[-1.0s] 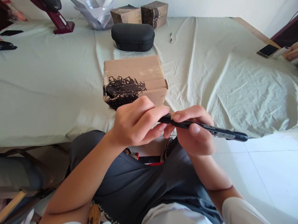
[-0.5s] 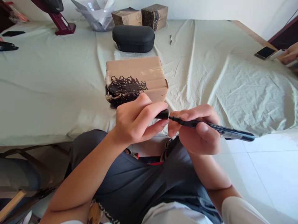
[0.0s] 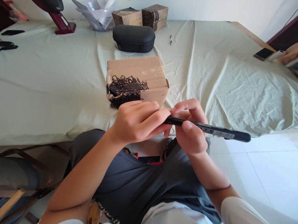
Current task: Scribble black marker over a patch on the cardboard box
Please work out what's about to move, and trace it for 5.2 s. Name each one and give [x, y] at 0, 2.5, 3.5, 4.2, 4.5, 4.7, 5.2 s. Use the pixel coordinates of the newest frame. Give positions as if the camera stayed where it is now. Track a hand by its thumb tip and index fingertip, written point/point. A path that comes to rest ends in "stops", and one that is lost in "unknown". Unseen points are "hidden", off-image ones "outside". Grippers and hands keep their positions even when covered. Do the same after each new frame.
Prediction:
black marker pen: [208, 129] [188, 95] stops
cardboard box with black scribbles: [137, 82] hidden [161, 71] [164, 75] stops
black smartphone in clear case: hidden [118, 83] [131, 78] [125, 81] [123, 82] [123, 82] [122, 89]
left hand: [172, 128]/[169, 114] [128, 82]/[112, 77] [149, 90]/[125, 78] [137, 84]/[120, 78] [135, 84]/[118, 80] [136, 84]/[119, 80] [131, 87]/[120, 84]

